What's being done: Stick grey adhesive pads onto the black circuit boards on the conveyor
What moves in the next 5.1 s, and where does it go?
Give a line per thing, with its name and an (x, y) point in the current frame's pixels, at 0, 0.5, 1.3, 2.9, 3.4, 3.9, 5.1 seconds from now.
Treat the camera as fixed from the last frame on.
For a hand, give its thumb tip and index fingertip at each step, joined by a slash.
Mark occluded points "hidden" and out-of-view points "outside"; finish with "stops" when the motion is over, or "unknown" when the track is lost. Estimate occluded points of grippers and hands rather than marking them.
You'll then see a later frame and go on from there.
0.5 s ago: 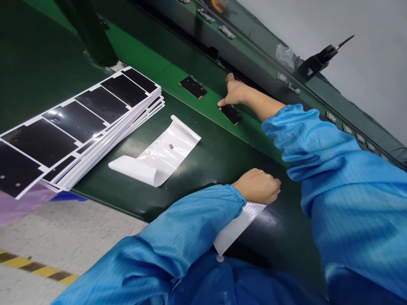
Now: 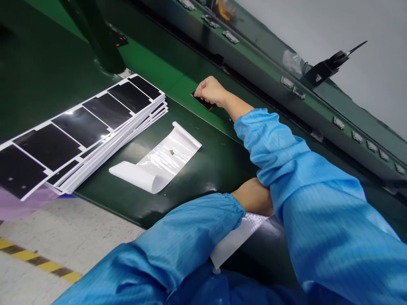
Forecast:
white backing sheet with grey adhesive pads: (238, 235) (239, 233) (239, 231) hidden hidden (246, 207) (256, 220)
right hand: (195, 98)/(198, 97) (200, 100)/(201, 99) (211, 109)/(213, 108) unknown

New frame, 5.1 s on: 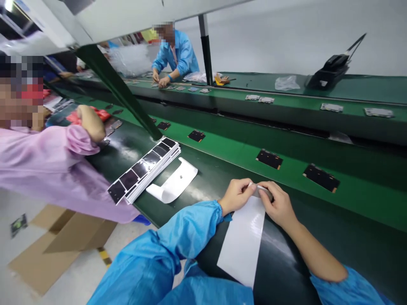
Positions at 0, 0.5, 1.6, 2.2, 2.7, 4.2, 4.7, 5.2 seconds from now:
white backing sheet with grey adhesive pads: (245, 233) (242, 232) (249, 228) (254, 228) (254, 226) (246, 229) (246, 231) (237, 240)
small grey adhesive pad: hidden hidden hidden hidden hidden (257, 183) (268, 181) (245, 154)
left hand: (257, 185)/(247, 194) (259, 187)/(248, 194) (257, 183)/(249, 191) (257, 184)/(252, 188) (257, 182)/(248, 190) (256, 188)/(247, 197) (256, 188)/(245, 197) (262, 203)/(254, 210)
right hand: (258, 190)/(255, 189) (259, 190)/(256, 190) (262, 186)/(258, 188) (262, 185)/(258, 187) (263, 185)/(259, 186) (260, 187)/(257, 185) (272, 180)/(273, 174) (249, 153)/(249, 145)

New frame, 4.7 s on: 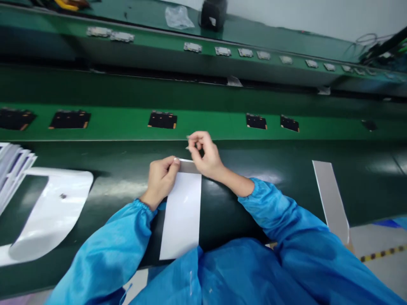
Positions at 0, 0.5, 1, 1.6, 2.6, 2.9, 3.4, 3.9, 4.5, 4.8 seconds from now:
white backing sheet with grey adhesive pads: (182, 208) (177, 223) (177, 223) (177, 223) (183, 227) (184, 228) (184, 228) (182, 228) (181, 210) (184, 209)
small grey adhesive pad: (187, 148) (160, 126) (170, 126) (181, 127) hidden hidden hidden hidden hidden hidden
left hand: (179, 161)/(172, 175) (190, 173)/(184, 184) (192, 173)/(187, 184) (192, 172)/(185, 183) (198, 178)/(197, 184) (200, 180)/(199, 185) (199, 179)/(198, 184) (196, 177)/(196, 184) (181, 160)/(176, 172) (186, 164)/(180, 173)
right hand: (191, 145)/(189, 139) (164, 123)/(159, 113) (173, 126)/(169, 115) (184, 127)/(180, 115) (116, 130)/(117, 130) (123, 131)/(124, 130) (134, 130)/(135, 130) (149, 130)/(149, 126) (181, 158)/(184, 158) (184, 158)/(188, 162)

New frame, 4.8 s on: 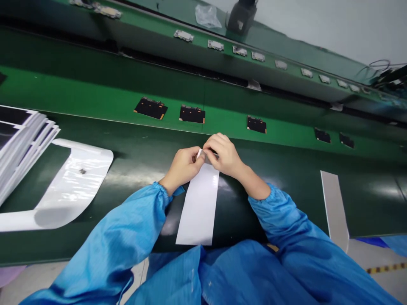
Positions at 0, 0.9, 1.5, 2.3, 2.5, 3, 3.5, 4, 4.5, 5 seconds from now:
white backing sheet with grey adhesive pads: (200, 199) (193, 197) (194, 203) (192, 204) (191, 209) (191, 210) (190, 209) (189, 209) (194, 213) (198, 216)
small grey adhesive pad: hidden (217, 144) (214, 151) (195, 120) (187, 119) (195, 121) (204, 121) hidden hidden hidden
left hand: (205, 156)/(198, 164) (206, 157)/(203, 157) (212, 156)/(206, 159) (210, 155)/(212, 154) (210, 156)/(213, 156) (210, 158)/(213, 158) (211, 157)/(213, 158) (211, 157)/(213, 158) (213, 161)/(216, 161) (216, 170)/(215, 171)
right hand: (204, 150)/(206, 154) (219, 148)/(219, 147) (214, 150)/(217, 154) (194, 119)/(197, 110) (186, 116)/(185, 105) (191, 120)/(190, 108) (199, 120)/(199, 108) (213, 122)/(213, 107) (180, 102)/(185, 100) (100, 112)/(98, 110)

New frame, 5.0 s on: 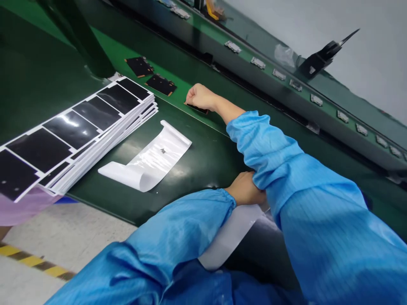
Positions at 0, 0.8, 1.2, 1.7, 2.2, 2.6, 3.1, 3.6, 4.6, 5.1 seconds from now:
white backing sheet with grey adhesive pads: (233, 229) (234, 228) (232, 227) (251, 213) (254, 214) (253, 216) (251, 215) (244, 219) (236, 224) (236, 224)
small grey adhesive pad: hidden hidden hidden hidden hidden hidden (275, 180) (281, 165) (218, 125) (226, 131)
left hand: (265, 192)/(261, 192) (266, 192)/(265, 191) (267, 185)/(267, 186) (273, 168)/(265, 166) (275, 184)/(264, 184) (277, 185)/(262, 188) (275, 185)/(265, 186) (271, 187)/(262, 191) (266, 190)/(263, 196) (265, 190)/(262, 195)
right hand: (187, 105)/(189, 104) (199, 113)/(200, 110) (209, 115)/(212, 109) (270, 179)/(269, 172) (278, 178)/(273, 177) (279, 179)/(274, 185) (277, 181)/(278, 174) (286, 166)/(283, 154) (218, 124)/(219, 113) (221, 126)/(225, 117)

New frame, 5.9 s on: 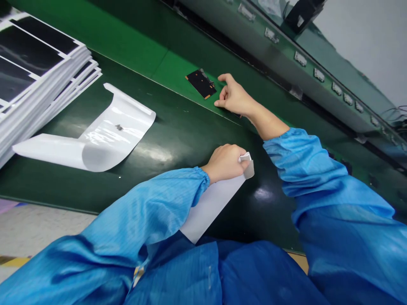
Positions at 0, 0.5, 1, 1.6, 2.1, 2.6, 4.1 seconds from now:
white backing sheet with grey adhesive pads: (214, 199) (214, 198) (215, 198) (214, 199) (214, 199) (215, 188) (220, 176)
left hand: (245, 162)/(240, 168) (245, 162)/(238, 168) (245, 162)/(239, 167) (246, 162)/(238, 167) (245, 162)/(240, 167) (249, 150)/(243, 154) (240, 139)/(230, 139)
right hand: (211, 101)/(216, 84) (220, 107)/(223, 83) (232, 71)/(235, 73) (218, 96)/(219, 94) (225, 98)/(227, 97) (233, 105)/(244, 106) (252, 141)/(250, 145)

